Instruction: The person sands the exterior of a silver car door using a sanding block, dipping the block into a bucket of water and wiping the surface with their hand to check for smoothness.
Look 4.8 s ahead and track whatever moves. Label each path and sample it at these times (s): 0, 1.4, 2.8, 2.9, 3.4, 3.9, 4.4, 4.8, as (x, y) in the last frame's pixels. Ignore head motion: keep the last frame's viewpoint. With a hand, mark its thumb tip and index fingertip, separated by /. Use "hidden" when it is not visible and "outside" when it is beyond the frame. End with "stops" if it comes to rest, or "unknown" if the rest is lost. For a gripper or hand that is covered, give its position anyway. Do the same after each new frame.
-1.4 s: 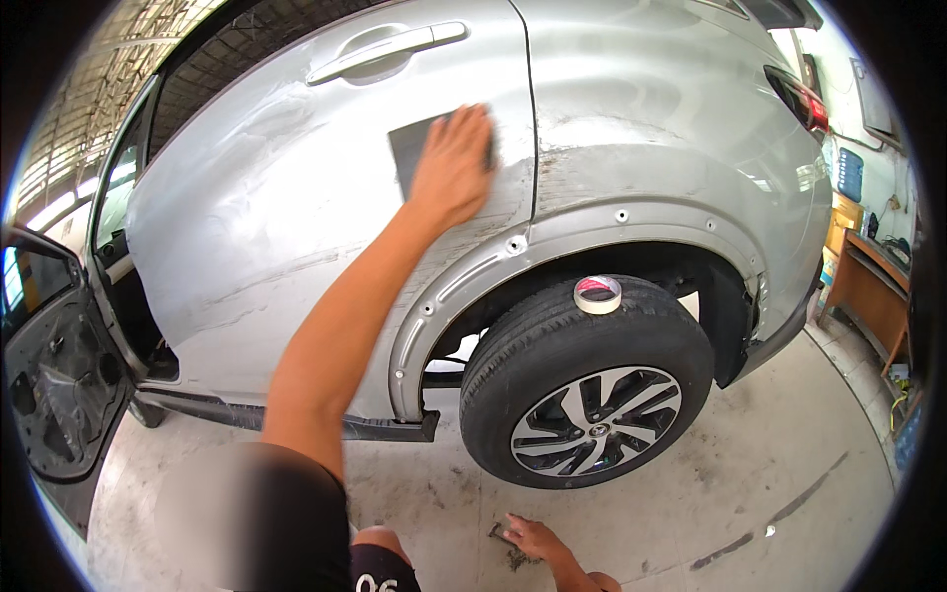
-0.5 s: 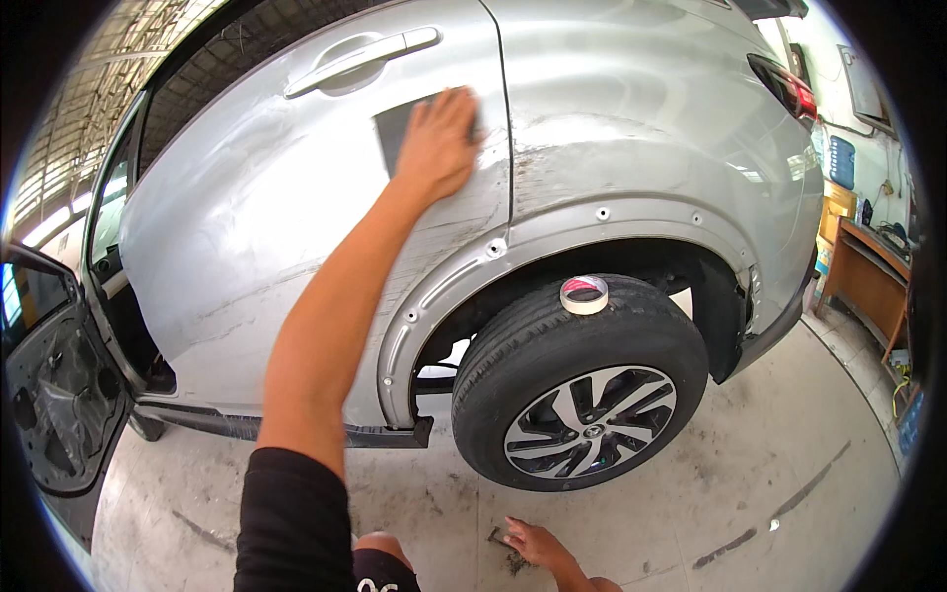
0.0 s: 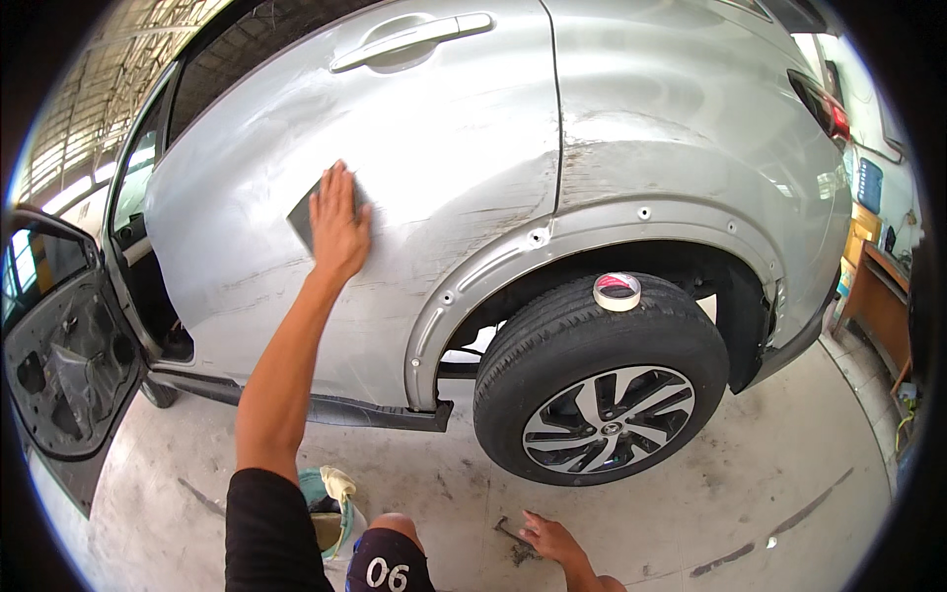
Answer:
dark grey sandpaper sheet: (326, 216) (491, 188) (471, 162) (481, 157) (526, 143) (498, 144) (501, 179) (504, 182)
left hand: (364, 207)/(346, 170) (521, 218)/(545, 167) (479, 195)/(504, 142) (506, 186)/(528, 133) (556, 169)/(576, 121) (525, 177)/(544, 124) (528, 210)/(551, 156) (530, 217)/(551, 167)

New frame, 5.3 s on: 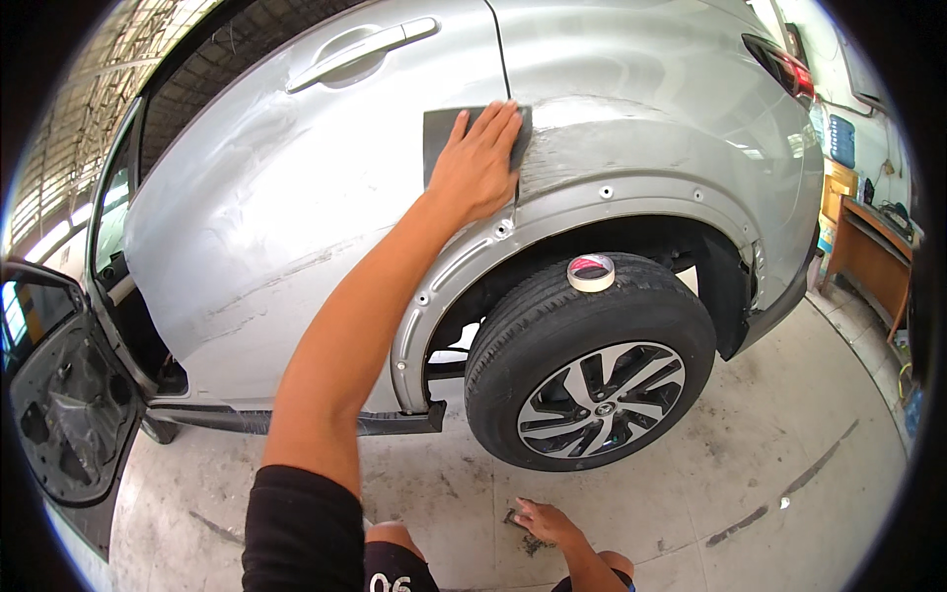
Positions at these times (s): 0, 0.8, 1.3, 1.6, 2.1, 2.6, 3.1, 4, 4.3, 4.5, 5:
dark grey sandpaper sheet: (473, 145) (451, 122) (453, 121) (418, 116) (372, 152) (387, 153) (450, 192) (373, 313) (469, 199) (408, 246) (459, 180)
left hand: (506, 168)/(518, 114) (491, 133)/(499, 89) (498, 131)/(503, 93) (465, 117)/(466, 79) (411, 156)/(410, 116) (433, 151)/(430, 112) (473, 225)/(507, 184) (425, 323)/(412, 287) (501, 230)/(523, 183) (432, 268)/(456, 228) (490, 197)/(512, 152)
right hand: (514, 518)/(518, 499) (515, 519)/(518, 497) (508, 522)/(510, 500) (513, 522)/(516, 501) (520, 523)/(522, 501) (511, 524)/(514, 504) (510, 523)/(514, 503) (530, 529)/(534, 506) (510, 529)/(512, 507) (516, 527)/(519, 503) (517, 523)/(521, 499)

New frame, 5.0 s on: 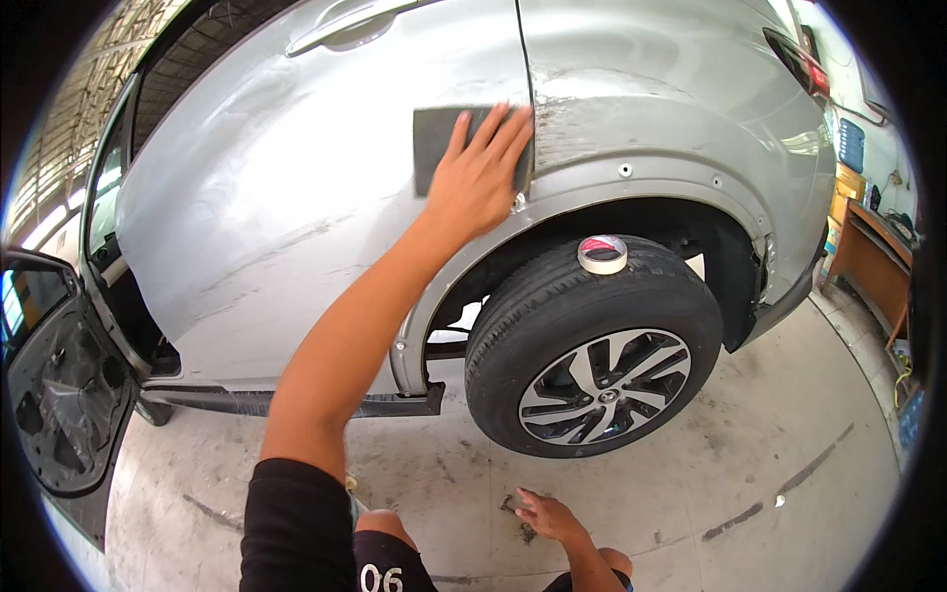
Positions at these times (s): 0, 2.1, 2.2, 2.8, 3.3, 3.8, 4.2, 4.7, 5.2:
dark grey sandpaper sheet: (469, 151) (417, 235) (403, 249) (366, 321) (369, 380) (376, 374) (426, 209) (397, 234) (402, 230)
left hand: (502, 171)/(527, 125) (473, 250)/(471, 202) (460, 262)/(455, 215) (425, 322)/(401, 287) (413, 381)/(394, 355) (421, 374)/(402, 347) (480, 230)/(457, 186) (450, 253)/(423, 210) (448, 250)/(432, 203)

